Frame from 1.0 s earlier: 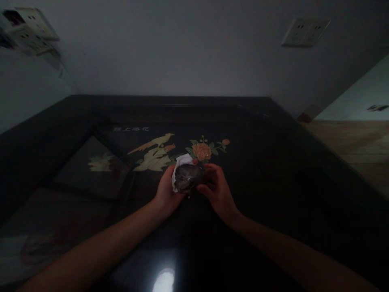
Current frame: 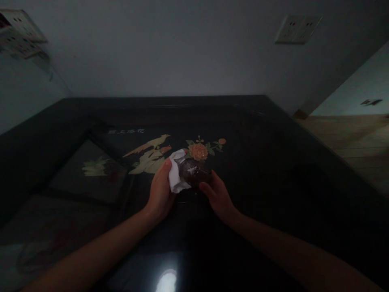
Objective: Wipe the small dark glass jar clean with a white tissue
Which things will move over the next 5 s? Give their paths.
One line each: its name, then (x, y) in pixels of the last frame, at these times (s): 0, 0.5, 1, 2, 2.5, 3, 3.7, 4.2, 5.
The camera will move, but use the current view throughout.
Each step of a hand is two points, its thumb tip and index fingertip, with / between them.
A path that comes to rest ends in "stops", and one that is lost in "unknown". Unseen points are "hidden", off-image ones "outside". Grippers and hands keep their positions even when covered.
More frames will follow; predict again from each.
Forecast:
small dark glass jar: (194, 174) (196, 183) (196, 185) (190, 182) (195, 183) (193, 183) (193, 184) (193, 184) (196, 183)
white tissue: (176, 173) (184, 180) (185, 186) (178, 175) (184, 183) (180, 180) (182, 185) (179, 180) (182, 181)
left hand: (173, 159)/(181, 154) (178, 173)/(194, 164) (178, 178)/(194, 171) (177, 164)/(189, 161) (180, 170)/(196, 165) (178, 165)/(190, 163) (178, 169)/(194, 170) (176, 165)/(189, 166) (179, 165)/(191, 167)
right hand: (199, 182)/(196, 169) (195, 196)/(191, 173) (189, 207)/(194, 169) (188, 202)/(189, 172) (190, 196)/(188, 178) (189, 199)/(187, 176) (190, 197)/(188, 175) (191, 201)/(187, 177) (190, 196)/(189, 175)

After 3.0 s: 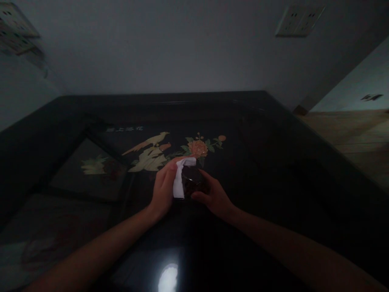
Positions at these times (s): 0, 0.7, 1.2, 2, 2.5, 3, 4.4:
white tissue: (179, 178) (181, 183) (178, 177) (181, 178) (184, 185) (188, 182) (179, 167)
left hand: (177, 162)/(189, 161) (177, 166)/(193, 167) (176, 163)/(188, 163) (178, 162)/(191, 164) (178, 171)/(192, 165) (182, 170)/(195, 165) (179, 160)/(197, 164)
right hand: (189, 196)/(187, 173) (190, 194)/(188, 172) (191, 198)/(187, 174) (190, 193)/(188, 172) (192, 191)/(189, 173) (192, 187)/(191, 172) (195, 189)/(188, 171)

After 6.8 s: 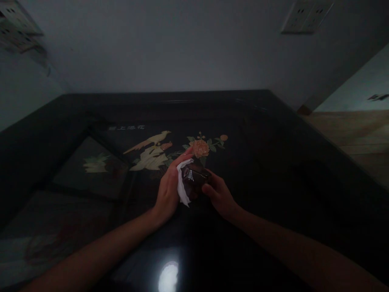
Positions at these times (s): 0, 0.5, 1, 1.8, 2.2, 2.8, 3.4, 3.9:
small dark glass jar: (196, 179) (197, 176) (199, 176) (198, 174) (203, 177) (206, 175) (213, 170) (214, 172)
white tissue: (182, 182) (184, 179) (186, 183) (179, 172) (190, 181) (196, 176) (203, 175) (203, 171)
left hand: (178, 167)/(192, 156) (179, 166)/(189, 152) (182, 167)/(192, 154) (178, 155)/(186, 148) (186, 172)/(199, 166) (193, 182)/(206, 163) (202, 195)/(216, 179) (198, 186)/(211, 171)
right hand: (202, 185)/(192, 172) (199, 184)/(194, 168) (201, 181)/(194, 169) (204, 176)/(199, 162) (206, 175)/(199, 163) (206, 175)/(202, 163) (220, 163)/(203, 165) (224, 158)/(209, 161)

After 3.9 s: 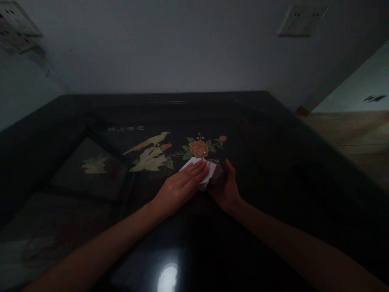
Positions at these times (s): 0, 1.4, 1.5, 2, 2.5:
small dark glass jar: (213, 173) (215, 171) (214, 169) (210, 165) (213, 173)
white tissue: (202, 172) (203, 182) (204, 186) (208, 196) (199, 184)
left hand: (198, 186)/(211, 172) (202, 194)/(210, 169) (205, 200)/(213, 171) (212, 211)/(220, 176) (199, 194)/(209, 168)

